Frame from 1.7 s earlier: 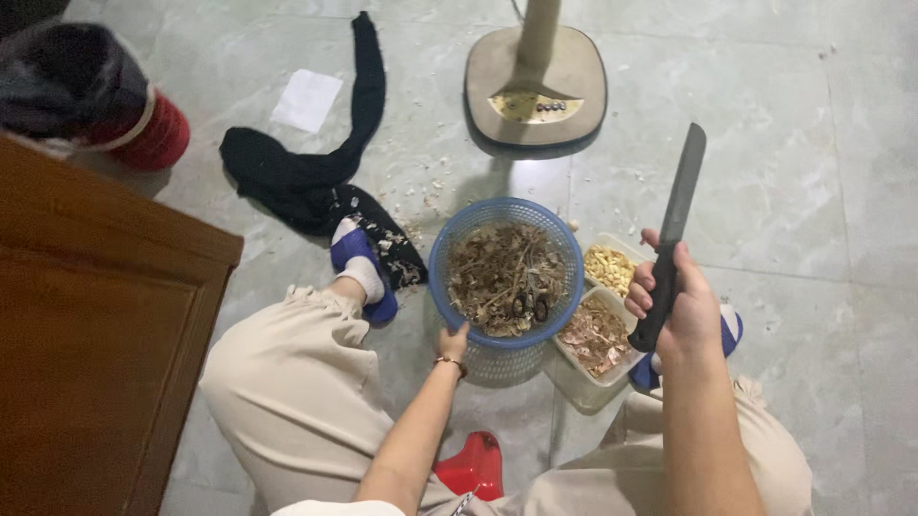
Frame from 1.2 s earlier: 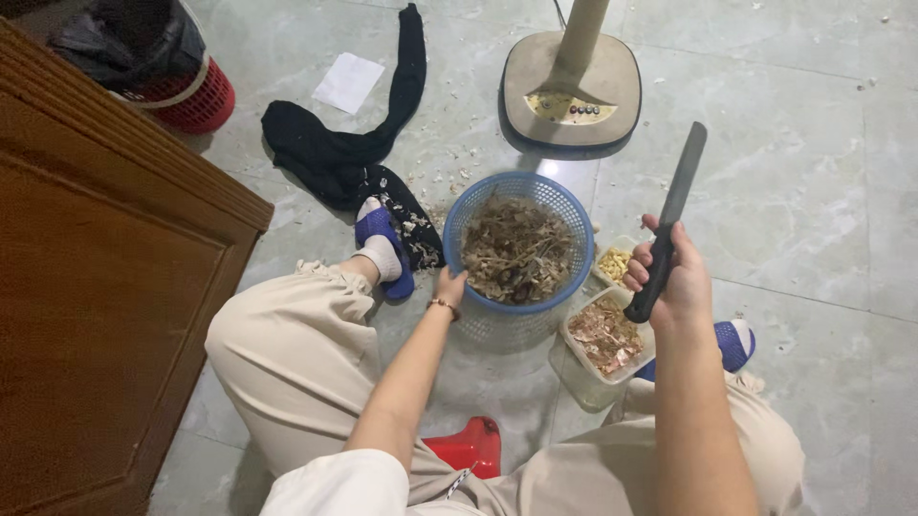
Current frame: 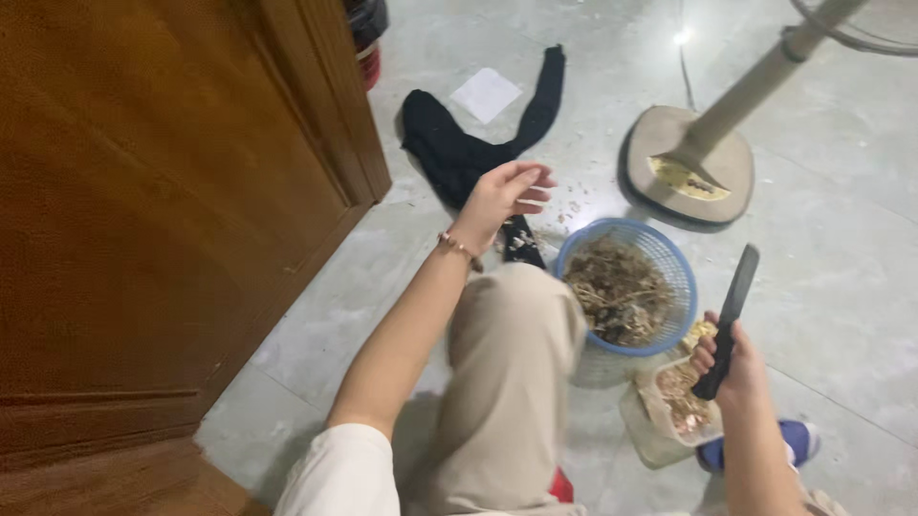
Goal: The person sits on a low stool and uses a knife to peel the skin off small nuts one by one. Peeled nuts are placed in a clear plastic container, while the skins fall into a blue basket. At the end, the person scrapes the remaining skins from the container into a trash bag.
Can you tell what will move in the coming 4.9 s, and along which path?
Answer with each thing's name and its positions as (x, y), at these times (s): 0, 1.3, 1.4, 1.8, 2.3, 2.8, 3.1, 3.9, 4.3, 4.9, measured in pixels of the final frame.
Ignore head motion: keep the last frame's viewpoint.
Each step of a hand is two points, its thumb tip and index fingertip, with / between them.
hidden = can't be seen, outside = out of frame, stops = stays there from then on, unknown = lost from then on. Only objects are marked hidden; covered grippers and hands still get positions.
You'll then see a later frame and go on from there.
black-handled knife: (727, 322) (530, 301) (526, 294) (536, 253) (559, 315) (599, 324) (678, 375) (718, 467) (715, 463) (798, 442)
clear plastic container for skins: (680, 401) (680, 401) (680, 401) (680, 401) (680, 401) (680, 401) (680, 401) (672, 402) (652, 385) (660, 388)
left hand: (528, 176)/(540, 175) (460, 243)/(455, 235) (461, 236)/(457, 232) (476, 242)/(470, 223) (514, 286)/(516, 243) (523, 245)/(519, 247) (593, 236)/(584, 246) (703, 397)/(712, 379) (639, 375)/(643, 346) (653, 372)/(624, 356)
right hand: (736, 318)/(706, 314) (522, 294)/(521, 299) (520, 287)/(518, 292) (532, 251)/(530, 259) (556, 309)/(555, 306) (596, 330)/(595, 326) (676, 374)/(669, 372) (725, 467)/(712, 456) (725, 462)/(713, 453) (806, 438)/(789, 427)

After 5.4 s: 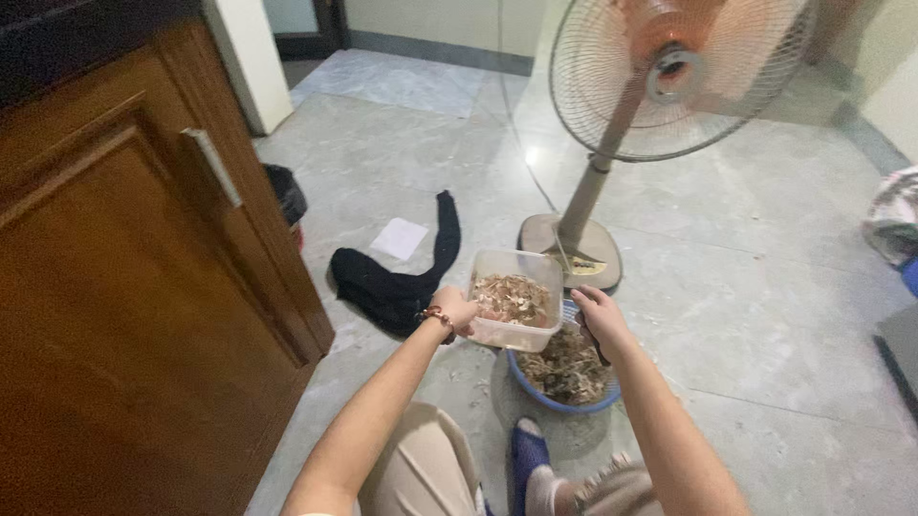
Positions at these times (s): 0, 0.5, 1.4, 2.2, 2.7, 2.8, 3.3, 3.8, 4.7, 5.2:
black-handled knife: (578, 304) (498, 271) (462, 224) (474, 227) (515, 228) (526, 227) (556, 245) (524, 264) (459, 253) (462, 236)
clear plastic container for skins: (514, 300) (446, 285) (424, 231) (437, 230) (472, 222) (478, 222) (500, 229) (472, 261) (397, 315) (399, 299)
red trash bin with black bag: (284, 204) (284, 204) (284, 204) (284, 176) (321, 164) (337, 175) (409, 291) (395, 305) (374, 286) (374, 286)
black cloth garment: (393, 291) (393, 291) (390, 253) (332, 214) stops
left hand: (470, 307)/(466, 316) (408, 299)/(406, 311) (353, 250)/(341, 250) (307, 220)/(300, 217) (337, 220)/(333, 215) (346, 229)/(344, 224) (407, 317)/(408, 309) (358, 334)/(359, 313) (388, 349)/(383, 299) (383, 330)/(385, 291)
right hand: (574, 293)/(574, 289) (478, 280)/(490, 274) (451, 236)/(456, 229) (464, 234)/(465, 233) (500, 237)/(504, 230) (508, 234)/(513, 234) (541, 250)/(543, 247) (507, 275)/(514, 265) (448, 258)/(449, 262) (450, 242)/(449, 245)

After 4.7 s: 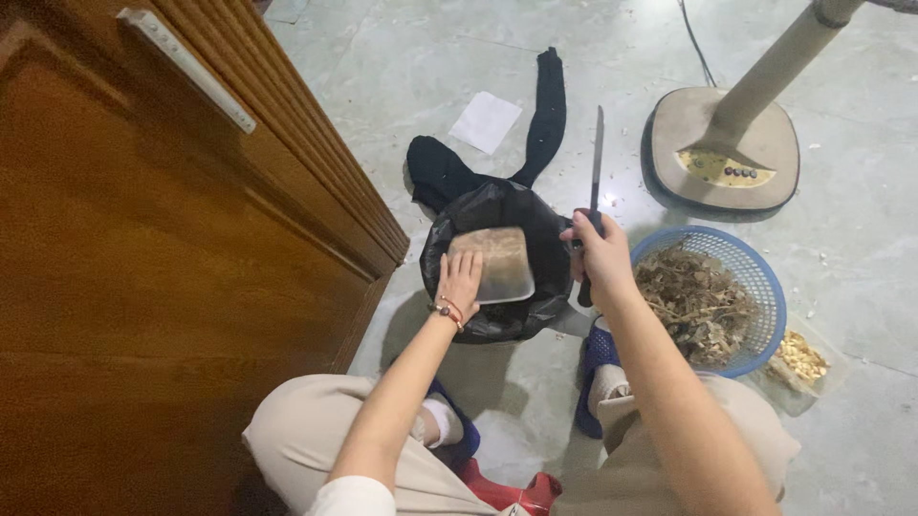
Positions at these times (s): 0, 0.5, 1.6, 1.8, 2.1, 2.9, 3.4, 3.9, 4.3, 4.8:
black-handled knife: (592, 208) (606, 189) (560, 201) (551, 252) (511, 235) (538, 227) (512, 265) (527, 239) (526, 239) (543, 236)
clear plastic container for skins: (491, 265) (492, 246) (481, 239) (480, 231) (493, 219) (507, 213) (502, 204) (511, 202) (507, 195) (495, 189)
left hand: (479, 304)/(474, 247) (471, 280)/(478, 240) (470, 267)/(437, 227) (460, 256)/(434, 227) (463, 250)/(450, 219) (462, 244)/(453, 198) (453, 240)/(444, 187) (458, 245)/(446, 180) (462, 243)/(440, 179) (457, 235)/(437, 181)
right hand: (579, 216)/(576, 218) (591, 200)/(582, 199) (558, 238)/(573, 209) (558, 277)/(560, 249) (513, 257)/(514, 229) (538, 264)/(531, 228) (535, 292)/(521, 256) (542, 276)/(533, 233) (538, 274)/(528, 233) (551, 279)/(537, 240)

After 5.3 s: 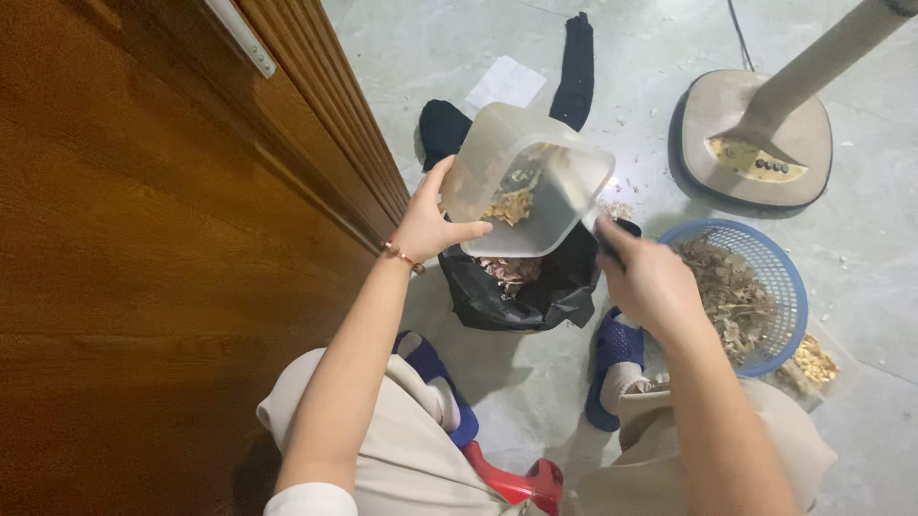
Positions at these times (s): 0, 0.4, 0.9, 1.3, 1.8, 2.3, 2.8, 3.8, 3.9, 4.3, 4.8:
black-handled knife: (595, 224) (591, 216) (552, 255) (576, 228) (561, 221) (553, 222) (549, 253) (565, 238) (550, 243) (527, 251) (538, 252)
right hand: (597, 268)/(591, 225) (584, 257)/(583, 210) (566, 286)/(560, 238) (571, 265)/(571, 215) (562, 272)/(554, 222) (561, 272)/(556, 221) (566, 287)/(557, 237) (570, 282)/(567, 239) (560, 283)/(551, 244) (546, 283)/(535, 259) (546, 279)/(536, 259)

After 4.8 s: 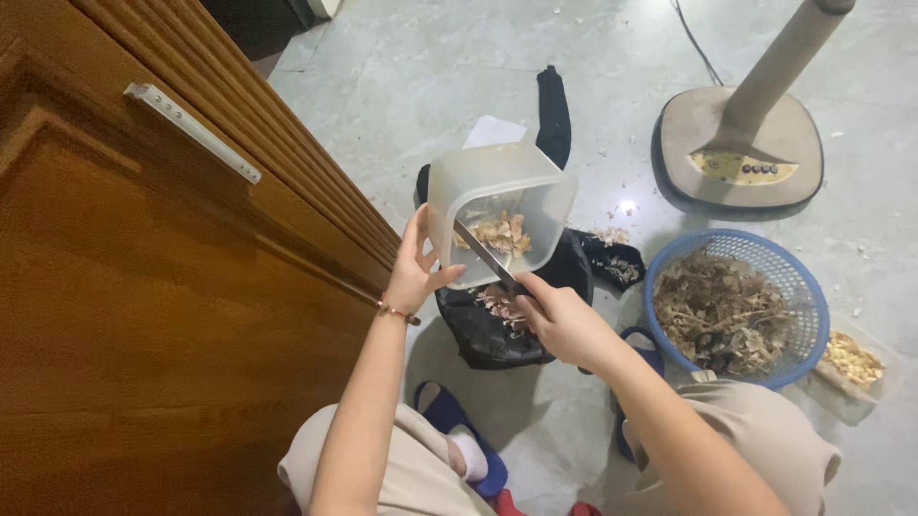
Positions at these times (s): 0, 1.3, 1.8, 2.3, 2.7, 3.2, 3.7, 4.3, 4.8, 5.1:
black-handled knife: (508, 278) (527, 292) (531, 295) (535, 269) (525, 274) (533, 272) (521, 274) (553, 232) (558, 242) (551, 245)
clear plastic container for skins: (499, 214) (500, 237) (498, 238) (481, 230) (484, 228) (479, 223) (482, 212) (480, 210) (476, 216) (475, 219)
left hand: (463, 268)/(427, 204) (484, 290)/(445, 225) (480, 293)/(443, 226) (462, 281)/(421, 218) (461, 281)/(425, 215) (458, 276)/(419, 211) (450, 273)/(408, 207) stops
right hand: (519, 301)/(509, 285) (528, 301)/(524, 295) (531, 303)/(530, 298) (541, 296)/(539, 273) (536, 300)/(529, 271) (543, 297)/(535, 269) (538, 302)/(524, 270) (557, 274)/(550, 240) (559, 275)/(556, 246) (553, 281)/(550, 250)

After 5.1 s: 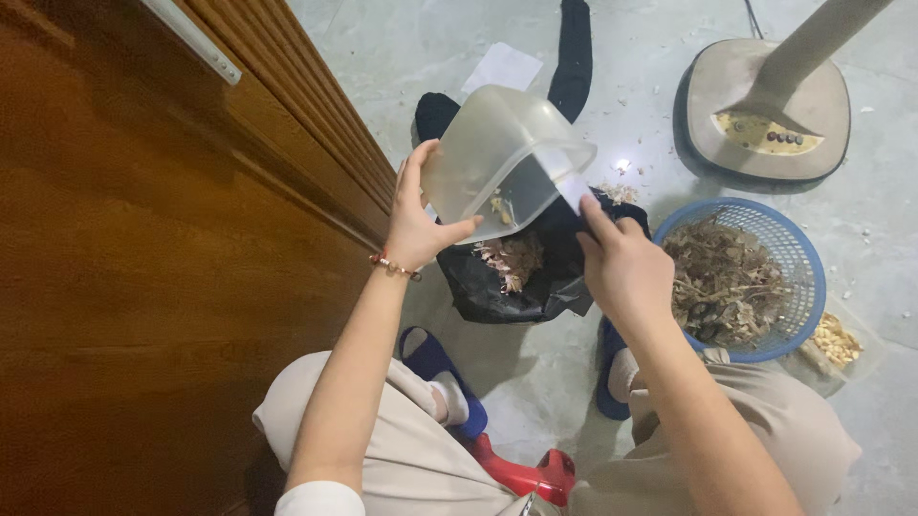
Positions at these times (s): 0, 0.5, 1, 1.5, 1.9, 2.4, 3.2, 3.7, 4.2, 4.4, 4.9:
black-handled knife: (585, 204) (561, 231) (553, 225) (542, 237) (552, 243) (541, 246) (524, 250) (530, 251) (532, 255) (518, 255) (537, 259)
clear plastic container for skins: (506, 163) (510, 173) (505, 161) (516, 169) (520, 182) (514, 174) (496, 156) (455, 163) (478, 167) (509, 171) (501, 167)
left hand: (475, 224)/(435, 146) (489, 230)/(446, 149) (480, 224)/(432, 144) (484, 232)/(447, 147) (489, 241)/(458, 160) (492, 233)/(453, 162) (496, 230)/(423, 176) (469, 211)/(399, 174) (479, 220)/(415, 168) (493, 236)/(430, 171) (479, 223)/(421, 162)
right hand: (581, 243)/(583, 209) (564, 261)/(564, 227) (563, 256)/(562, 221) (554, 271)/(548, 236) (564, 273)/(557, 245) (547, 274)/(542, 243) (526, 276)/(528, 242) (533, 279)/(535, 250) (535, 283)/(534, 254) (524, 282)/(523, 250) (540, 274)/(528, 246)

